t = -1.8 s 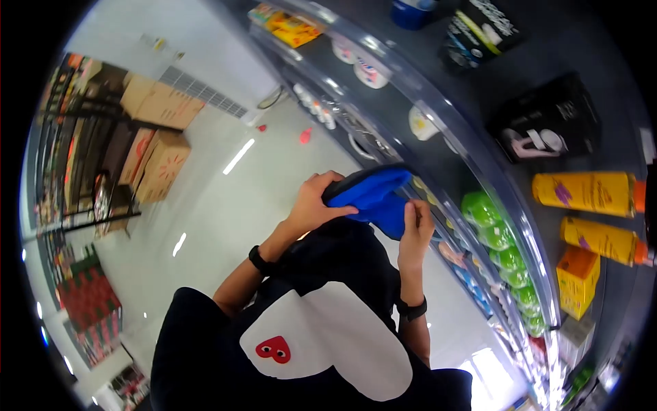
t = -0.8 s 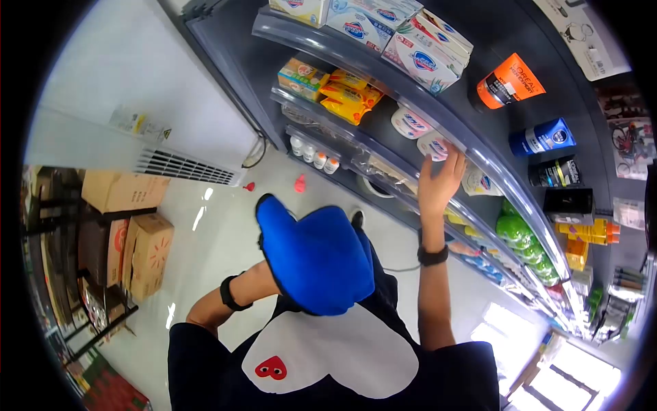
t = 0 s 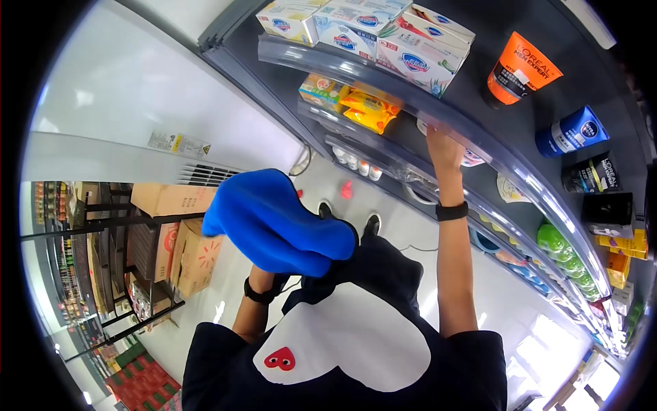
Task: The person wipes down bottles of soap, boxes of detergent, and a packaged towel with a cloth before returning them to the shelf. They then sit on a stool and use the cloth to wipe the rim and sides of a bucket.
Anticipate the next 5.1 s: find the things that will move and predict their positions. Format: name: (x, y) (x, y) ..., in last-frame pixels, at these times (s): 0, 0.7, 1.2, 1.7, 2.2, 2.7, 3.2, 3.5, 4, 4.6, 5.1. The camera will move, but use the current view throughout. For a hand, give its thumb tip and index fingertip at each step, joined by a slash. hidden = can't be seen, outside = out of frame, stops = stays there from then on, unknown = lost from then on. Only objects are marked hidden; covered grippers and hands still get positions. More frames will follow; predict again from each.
blue and grey cleaning cloth: (275, 224) (322, 191) (360, 208) (383, 225) (368, 197) (334, 196) (311, 224) (322, 229) (323, 230) (368, 208) (373, 216)
white pump soap bottle: (426, 125) (392, 165) (394, 180) (431, 178) (402, 202) (363, 204) (432, 141) (428, 130) stops
white pump soap bottle with pink label: (471, 157) (471, 157) (471, 157) (471, 157) (471, 157) (471, 157) (471, 157) (471, 157) (465, 153) (452, 176) (407, 194)
left hand: (297, 217)/(264, 181) (353, 198)/(329, 145) (383, 172)/(373, 150) (407, 230)/(419, 207) (389, 175)/(406, 175) (339, 186)/(351, 174) (289, 206)/(297, 187) (310, 210)/(316, 189) (325, 215)/(328, 193) (358, 211)/(362, 187) (400, 189)/(399, 168)
right hand: (426, 126)/(436, 122) (374, 175)/(413, 150) (408, 210)/(406, 177) (403, 227)/(450, 188) (402, 214)/(431, 192) (352, 230)/(380, 191) (421, 152)/(452, 143) (421, 140)/(450, 122) (468, 155)/(498, 151) (455, 190)/(482, 184) (429, 244)/(459, 214)

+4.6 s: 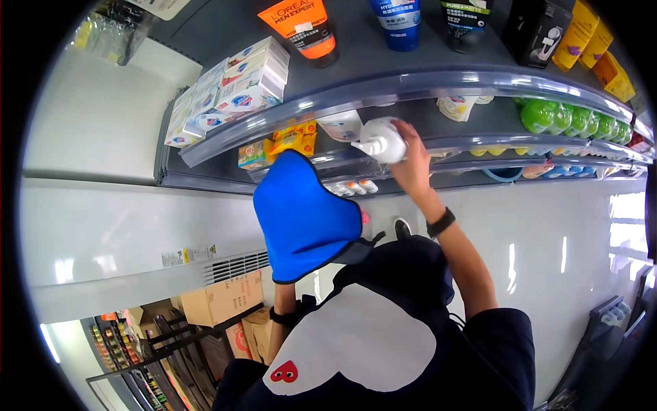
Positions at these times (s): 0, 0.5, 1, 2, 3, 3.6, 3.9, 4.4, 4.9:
blue and grey cleaning cloth: (303, 218) (318, 222) (337, 230) (339, 217) (293, 242) (301, 219) (357, 214) (339, 226) (328, 277)
white pump soap bottle with pink label: (382, 141) (333, 185) (368, 191) (383, 167) (382, 116) stops
white soap bottle with blue pump and yellow label: (456, 107) (456, 107) (456, 107) (456, 107) (453, 102) (454, 142) (410, 182) (368, 207) (344, 250)
left hand: (292, 225)/(289, 205) (321, 186)/(315, 171) (359, 186)/(364, 174) (353, 211)/(339, 195) (330, 234)/(310, 219) (335, 221)/(313, 193) (381, 216)/(371, 181) (381, 207)/(363, 166) (326, 237)/(344, 230)
right hand: (386, 150)/(397, 125) (337, 212)/(355, 169) (386, 177)/(393, 151) (359, 187)/(386, 156) (419, 99)/(458, 85) (431, 145)/(458, 131) (379, 208)/(407, 169) (362, 234)/(383, 189) (359, 266)/(377, 234)

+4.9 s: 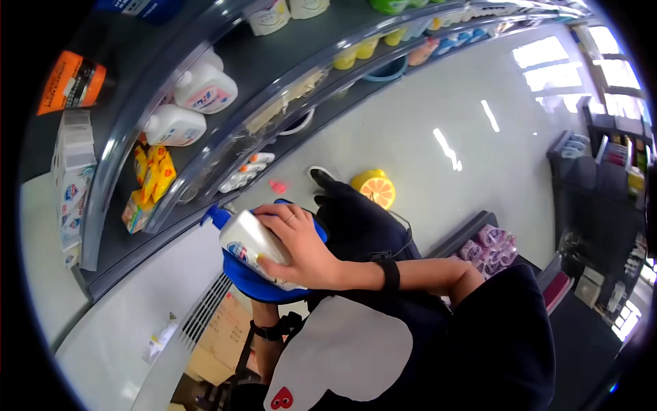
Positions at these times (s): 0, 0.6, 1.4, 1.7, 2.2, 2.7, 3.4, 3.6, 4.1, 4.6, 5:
blue and grey cleaning cloth: (259, 282) (280, 296) (358, 121) (316, 105) (246, 151) (225, 181) (234, 186) (248, 160) (248, 131) (253, 144) (244, 148)
white soap bottle with blue pump and yellow label: (255, 247) (275, 260) (345, 87) (320, 66) (266, 50) (253, 51) stops
white soap bottle with blue pump and yellow label: (309, 7) (309, 7) hidden hidden hidden hidden (317, 5) (301, 46) (281, 86) (312, 129) (279, 76)
left hand: (229, 247)/(244, 226) (267, 246)/(272, 224) (360, 84)/(336, 78) (320, 71)/(292, 77) (270, 116)/(253, 116) (235, 152)/(230, 136) (259, 176)/(226, 174) (285, 161)/(255, 144) (273, 92)/(255, 86) (267, 132)/(227, 121) (289, 128)/(242, 98)
right hand: (264, 263)/(258, 220) (292, 286)/(277, 225) (380, 71)/(362, 47) (346, 49)/(343, 23) (252, 42)/(254, 25) outside (308, 21)/outside (299, 69)/(321, 21) (285, 124)/(286, 75) (312, 148)/(256, 101) (269, 128)/(240, 73)

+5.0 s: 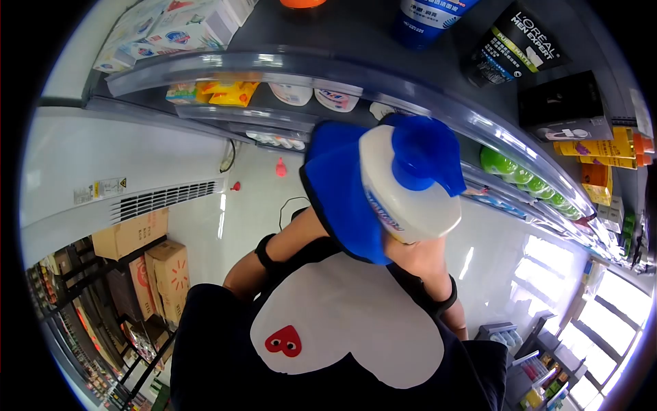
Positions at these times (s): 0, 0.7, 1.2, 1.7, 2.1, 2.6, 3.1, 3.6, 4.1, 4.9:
blue and grey cleaning cloth: (337, 190) (369, 169) (259, 193) (236, 233) (252, 238) (274, 226) (437, 249) (476, 291) (472, 294) (470, 276)
white soap bottle with blue pump and yellow label: (409, 190) (441, 177) (438, 125) stops
white soap bottle with blue pump and green label: hidden hidden hidden hidden hidden (474, 184) (470, 267) (505, 293) (489, 307) (495, 279)
left hand: (376, 216)/(369, 157) (381, 176)/(375, 171) (286, 184)/(274, 172) (252, 226)/(234, 218) (281, 219)/(278, 211) (328, 204)/(308, 207) (456, 281)/(465, 227) (499, 293)/(498, 256) (490, 267)/(500, 266) (490, 258)/(486, 247)
right hand: (374, 217)/(398, 166) (444, 186)/(457, 167) (436, 132)/(451, 115) (483, 95)/(489, 79) (476, 100)/(493, 88) (468, 178)/(493, 189) (454, 286)/(476, 246) (497, 300)/(518, 272) (496, 297)/(506, 275) (511, 278)/(490, 271)

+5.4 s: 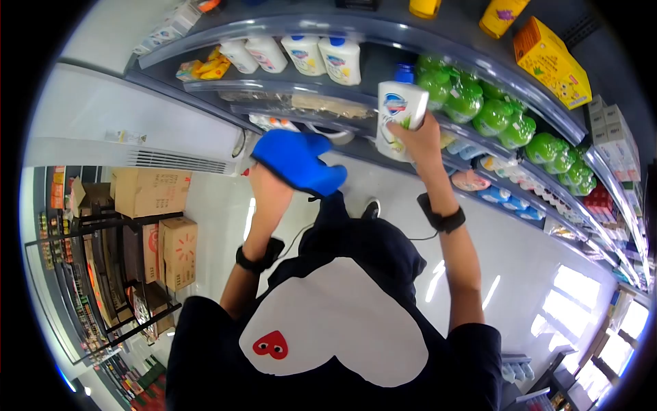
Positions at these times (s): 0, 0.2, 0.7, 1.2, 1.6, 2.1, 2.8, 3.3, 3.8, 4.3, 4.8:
blue and grey cleaning cloth: (298, 161) (248, 164) (244, 210) (278, 176) (340, 165) (298, 182) (225, 132) (175, 151) (165, 159) (154, 142) (174, 128)
white soap bottle with blue pump and green label: (400, 118) (399, 83) (385, 68) stops
yellow soap packet: hidden hidden hidden hidden hidden hidden hidden (186, 60) (211, 52) (141, 124) (164, 106)
left hand: (300, 160)/(288, 144) (259, 173)/(240, 161) (231, 206)/(214, 202) (300, 178)/(286, 156) (358, 179)/(351, 152) (318, 191)/(313, 170) (256, 155)/(249, 131) (185, 145)/(179, 133) (175, 160)/(169, 149) (157, 124)/(156, 117) (168, 126)/(170, 127)
right hand: (388, 125)/(404, 111) (386, 86)/(398, 72) (382, 79)/(387, 59) (343, 191)/(345, 169) (388, 203)/(399, 192) (329, 227)/(354, 196) (233, 166)/(235, 158) (200, 101)/(205, 96) (214, 66)/(215, 58) (164, 121)/(155, 112) (175, 112)/(180, 103)

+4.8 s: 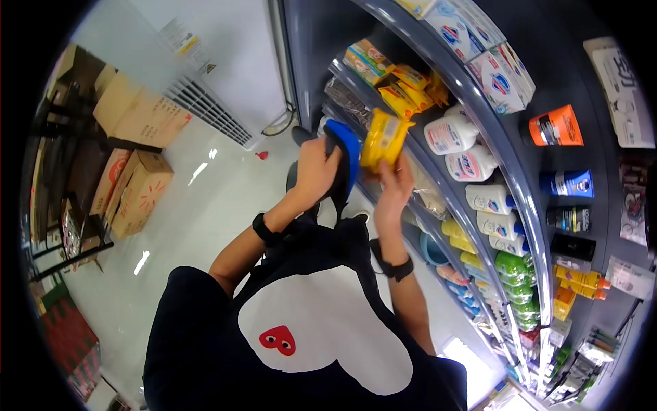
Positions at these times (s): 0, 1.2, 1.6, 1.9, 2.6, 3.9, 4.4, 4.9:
blue and grey cleaning cloth: (343, 159) (207, 190) (286, 185) (312, 172) (239, 192) (351, 199) (319, 166) (377, 55)
yellow soap packet: (384, 141) (416, 96) stops
orange and green soap pack: (368, 62) (360, 58) (312, 141) (345, 178) (362, 57) (373, 53) (351, 36) (250, 83)
left hand: (335, 145)/(330, 143) (212, 186)/(208, 172) (312, 163)/(316, 139) (346, 142)/(363, 127) (282, 197)/(253, 154) (367, 123)/(360, 87) (362, 54)/(346, 18) (257, 92)/(240, 71)
right hand: (383, 159)/(386, 144) (359, 74)/(381, 58) (319, 167)/(330, 138) (336, 202)/(368, 179) (355, 60)/(392, 55) (381, 205)/(363, 191) (328, 181)/(334, 173) (356, 59)/(366, 62)

